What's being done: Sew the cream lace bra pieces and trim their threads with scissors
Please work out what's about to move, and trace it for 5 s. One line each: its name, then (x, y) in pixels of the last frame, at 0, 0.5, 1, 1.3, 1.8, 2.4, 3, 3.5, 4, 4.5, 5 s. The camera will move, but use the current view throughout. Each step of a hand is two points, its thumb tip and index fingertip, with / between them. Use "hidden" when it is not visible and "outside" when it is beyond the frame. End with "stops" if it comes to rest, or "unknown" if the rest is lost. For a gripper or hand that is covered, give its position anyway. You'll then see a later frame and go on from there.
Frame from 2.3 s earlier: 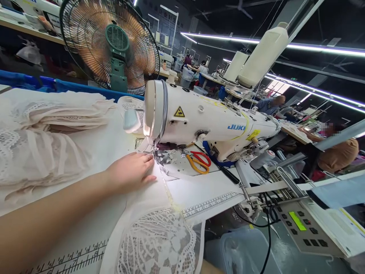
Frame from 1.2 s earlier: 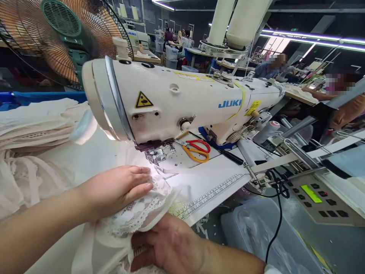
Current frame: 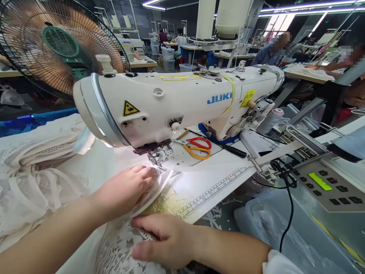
cream lace bra piece: (125, 225) (143, 236) (144, 228) (138, 219) (135, 207) (132, 207) (133, 212) (147, 205) (149, 201) (148, 199) (148, 194)
left hand: (144, 187)/(154, 182) (143, 202)/(154, 202) (150, 194)/(161, 188) (146, 185)/(158, 181) (139, 173)/(151, 171) (145, 180)/(148, 184) (144, 172)/(133, 175) (139, 180)/(143, 182) (136, 178)/(145, 175) (140, 171)/(145, 168) (138, 170)/(137, 174)
right hand: (125, 260)/(120, 252) (177, 188)/(170, 191) (172, 188)/(167, 187) (171, 186)/(160, 177) (169, 186)/(156, 171) (160, 207)/(162, 195) (150, 214)/(146, 203) (164, 198)/(157, 191) (165, 195)/(160, 185) (164, 188)/(161, 183) (163, 188)/(162, 184)

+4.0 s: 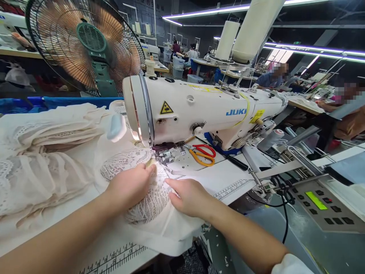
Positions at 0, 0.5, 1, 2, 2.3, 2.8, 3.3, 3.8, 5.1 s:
cream lace bra piece: (153, 199) (152, 197) (153, 192) (150, 177) (149, 172) (149, 165) (151, 163) (147, 167) (135, 152)
left hand: (143, 174)/(150, 173) (147, 168)/(151, 166) (147, 166)/(143, 171) (134, 171)/(133, 151) (134, 164)/(131, 149) (135, 156)/(131, 150) (159, 186)/(162, 185) (162, 220)/(175, 208) (145, 180)/(161, 176)
right hand: (170, 195)/(164, 184) (170, 187)/(166, 183) (169, 187)/(167, 183) (168, 185)/(159, 171) (170, 185)/(162, 177) (174, 190)/(165, 186) (167, 201)/(167, 200) (184, 204)/(177, 202) (169, 182)/(162, 171)

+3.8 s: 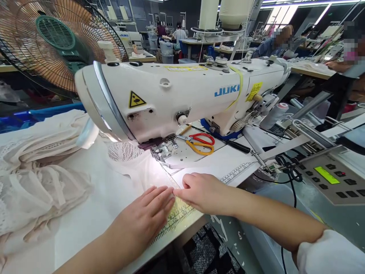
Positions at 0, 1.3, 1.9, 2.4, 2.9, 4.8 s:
cream lace bra piece: (140, 167) (126, 155) (119, 151) (109, 142) (95, 128) (95, 128)
left hand: (164, 216)/(176, 202) (142, 179)/(159, 173) (143, 167)/(151, 163) unknown
right hand: (184, 198)/(178, 196) (167, 178)/(160, 167) (166, 185)/(160, 167) (165, 185)/(163, 179) (165, 186)/(161, 182) unknown

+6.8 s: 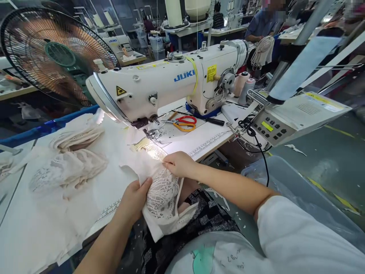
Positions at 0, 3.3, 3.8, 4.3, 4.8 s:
cream lace bra piece: (161, 194) (152, 174) (139, 168) (134, 165) (134, 167)
left hand: (154, 177)/(157, 183) (150, 155)/(154, 160) (146, 151)/(152, 153) (146, 146)/(151, 148) (149, 151)/(148, 146)
right hand: (162, 166)/(166, 173) (152, 181)/(146, 192) (146, 170)/(132, 172) (129, 163)/(119, 162) (126, 160)/(116, 167)

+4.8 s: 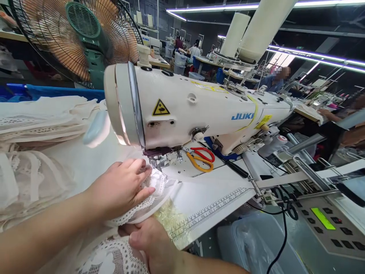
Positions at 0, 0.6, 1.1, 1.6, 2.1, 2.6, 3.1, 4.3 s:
cream lace bra piece: (123, 225) (126, 237) (125, 238) (120, 225) (121, 209) (121, 207) (119, 214) (136, 209)
left hand: (152, 187)/(150, 173) (140, 218)/(158, 209) (142, 204)/(162, 199) (139, 188)/(155, 184) (137, 172)/(149, 170) (137, 175)/(146, 175) (145, 172)/(135, 177) (141, 168)/(141, 174)
right hand: (121, 239)/(92, 227) (173, 205)/(158, 197) (173, 198)/(165, 196) (169, 192)/(158, 183) (168, 192)/(156, 173) (160, 200)/(162, 190) (157, 201)/(164, 168) (165, 194)/(162, 196)

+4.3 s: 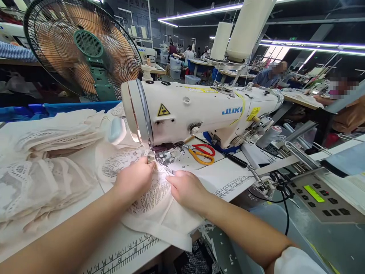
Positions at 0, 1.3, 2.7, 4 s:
cream lace bra piece: (149, 199) (146, 179) (153, 177) (145, 159)
left hand: (150, 164)/(151, 170) (142, 183)/(139, 160) (149, 159)/(150, 160) (150, 180)/(158, 181)
right hand: (173, 185)/(170, 188) (174, 187)/(164, 175) (190, 196)/(174, 192) (178, 190)/(163, 171)

